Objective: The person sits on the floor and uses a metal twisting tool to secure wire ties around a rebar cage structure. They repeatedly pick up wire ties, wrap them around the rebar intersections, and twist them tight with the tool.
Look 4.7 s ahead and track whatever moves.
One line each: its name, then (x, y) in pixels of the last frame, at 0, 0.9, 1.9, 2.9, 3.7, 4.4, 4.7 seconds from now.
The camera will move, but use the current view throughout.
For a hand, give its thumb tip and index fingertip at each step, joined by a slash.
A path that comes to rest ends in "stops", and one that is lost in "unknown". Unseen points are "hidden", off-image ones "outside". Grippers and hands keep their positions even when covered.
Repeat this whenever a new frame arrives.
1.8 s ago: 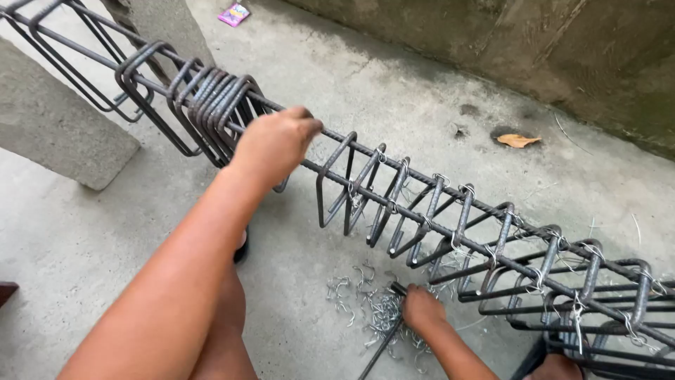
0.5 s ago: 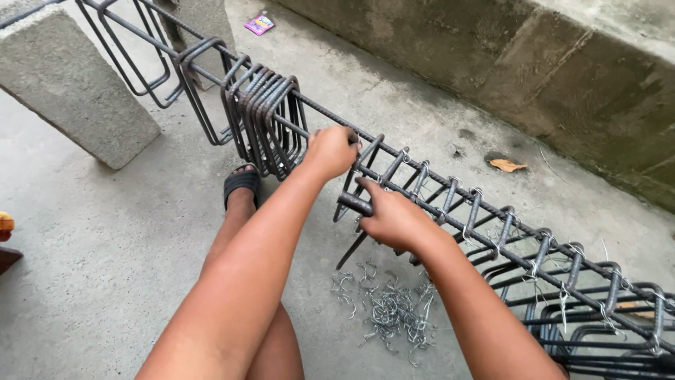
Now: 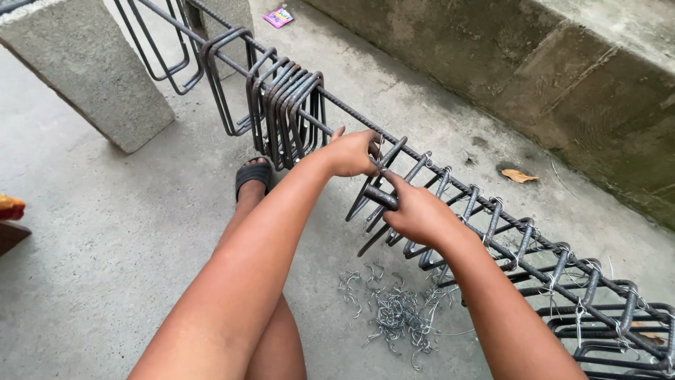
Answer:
T-handled metal twisting hook: (380, 230) (407, 210) (510, 345) (431, 244) (399, 244) (407, 244) (416, 242)
left hand: (373, 172)/(378, 143) (385, 183)/(378, 149) (382, 160)/(366, 158) (386, 154)/(373, 154) stops
right hand: (388, 217)/(387, 178) (416, 221)/(413, 213) (553, 363)/(546, 362) (459, 288)/(455, 275) (414, 289)/(412, 281) (418, 290)/(465, 282) (443, 304)/(446, 272)

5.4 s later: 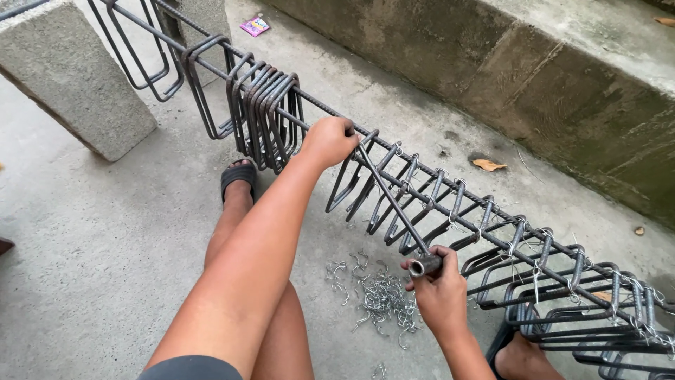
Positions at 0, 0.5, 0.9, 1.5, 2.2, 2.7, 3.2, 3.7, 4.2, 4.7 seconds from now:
T-handled metal twisting hook: (402, 216) (439, 182) (449, 151) (448, 143) (443, 147) (442, 150) (439, 175) (443, 145) (433, 128) (405, 98)
left hand: (353, 139)/(347, 142) (356, 141)/(346, 146) (357, 143)/(345, 147) (353, 171)/(351, 125) (350, 176)/(365, 129) (355, 173)/(368, 129) (355, 173)/(370, 135) (351, 178)/(367, 128) (349, 177)/(365, 130) (352, 179)/(365, 134)
right hand: (411, 266)/(427, 254) (475, 194)/(474, 204) (498, 139)/(498, 147) (493, 130)/(499, 127) (491, 135)/(497, 132) (489, 142)/(491, 138) (495, 179)/(499, 182) (490, 135)/(495, 133) (479, 103)/(479, 100) (439, 29)/(435, 41)

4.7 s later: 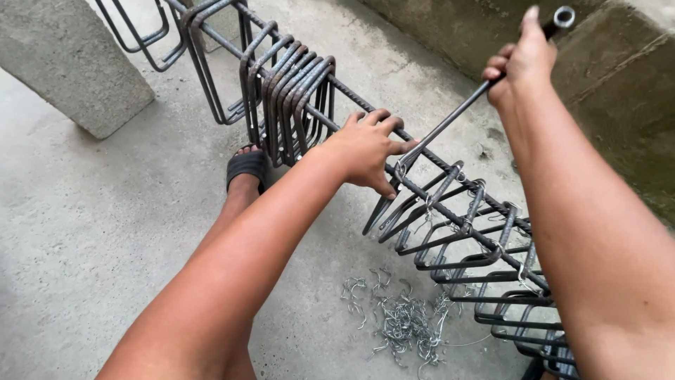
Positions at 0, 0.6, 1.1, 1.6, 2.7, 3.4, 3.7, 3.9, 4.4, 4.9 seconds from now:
T-handled metal twisting hook: (469, 100) (388, 87) (359, 120) (300, 259) (361, 242) (341, 241) (348, 233) (363, 221) (328, 225) (267, 232)
rectangular rebar stirrup: (388, 190) (390, 185) (376, 191) (393, 188) (402, 190) (398, 187) (403, 186) (398, 186) (412, 200) (402, 192)
thin silver wire tie: (400, 171) (399, 176) (395, 176) (394, 190) (506, 230) (426, 187) (389, 176) (380, 180) hidden hidden
left hand: (393, 201)/(415, 143) (390, 204)/(436, 144) (394, 204)/(419, 137) (396, 200)/(427, 146) (398, 159)/(423, 143) (395, 149)/(413, 141) (407, 151)/(405, 148) (405, 154)/(401, 152) (415, 161)/(410, 162) (418, 162)/(412, 153)
right hand: (540, 12)/(526, 27) outside/(375, 6) (270, 4)/(262, 8) (239, 297)/(201, 238) (274, 334)/(288, 309) (301, 320)/(287, 303) (337, 280)/(337, 278) (364, 257)/(364, 257) (339, 277)/(348, 267) (274, 265)/(287, 249)

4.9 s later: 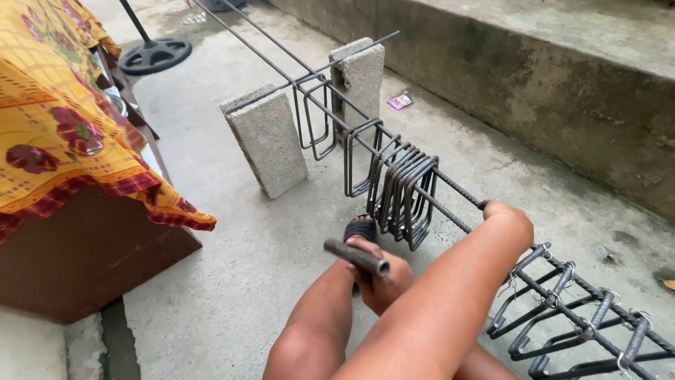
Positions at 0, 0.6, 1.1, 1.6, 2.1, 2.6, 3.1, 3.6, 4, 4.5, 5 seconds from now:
T-handled metal twisting hook: (364, 272) outside outside outside (620, 302) (589, 256) (560, 217) (550, 225) (565, 203) (574, 216) (564, 234)
rectangular rebar stirrup: (479, 262) (469, 252) (481, 265) (492, 275) (462, 259) (470, 254) (468, 256) stops
left hand: (496, 239)/(492, 232) (459, 220)/(461, 213) (512, 253)/(482, 226) (511, 249)/(486, 243) (490, 234)/(482, 231) (481, 272)/(483, 264) (466, 242)/(458, 240) (464, 252)/(467, 233) (461, 251)/(468, 228) (462, 252)/(473, 231) (461, 252)/(474, 230)
right hand: (366, 298)/(376, 290) outside outside outside (653, 359)/(640, 341) (612, 296)/(601, 282) (575, 253)/(567, 240) (567, 259)/(558, 249) (580, 223)/(567, 224) (597, 236)/(585, 237) (587, 255)/(576, 254)

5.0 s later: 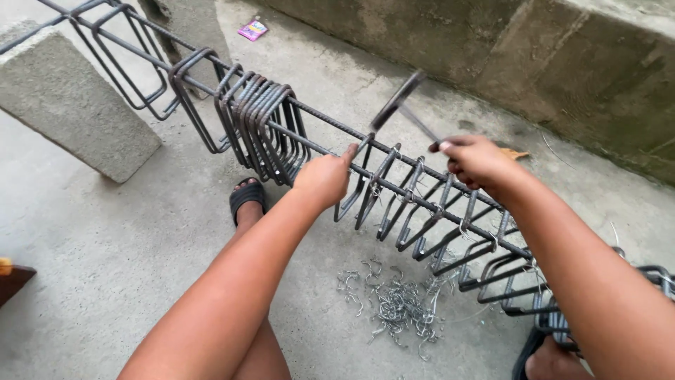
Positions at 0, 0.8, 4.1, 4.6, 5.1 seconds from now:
T-handled metal twisting hook: (424, 129) (510, 144) hidden hidden outside
rectangular rebar stirrup: (353, 179) (355, 178) (356, 161) stops
left hand: (344, 173)/(352, 149) (337, 175)/(349, 143) (442, 311)/(431, 302) (427, 300)/(427, 298) (424, 303)/(425, 293)
right hand: (444, 142)/(437, 145) (515, 192)/(521, 202) unknown

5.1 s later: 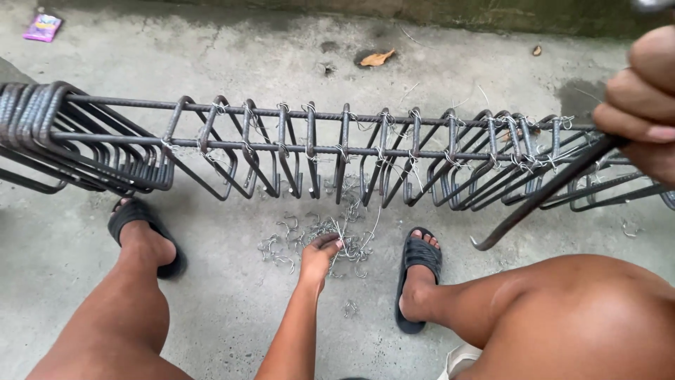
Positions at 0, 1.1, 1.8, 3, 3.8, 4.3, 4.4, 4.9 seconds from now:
T-handled metal twisting hook: (570, 174) (578, 194) (580, 197) (569, 223) (572, 229) (577, 229) (579, 229) (584, 236)
thin silver wire tie: (340, 234) (318, 265) (325, 270) (319, 270) stops
left hand: (339, 246)/(338, 236) (315, 269)/(305, 289) (319, 273)/(310, 291) (316, 275)/(310, 292) (311, 270)/(305, 285) (315, 271)/(307, 285) stops
right hand: (660, 44)/outside outside outside/(663, 113) (616, 77)/(571, 159) (601, 92)/(555, 161) (602, 91)/(552, 150) (601, 94)/(549, 151) (573, 121)/(519, 167)

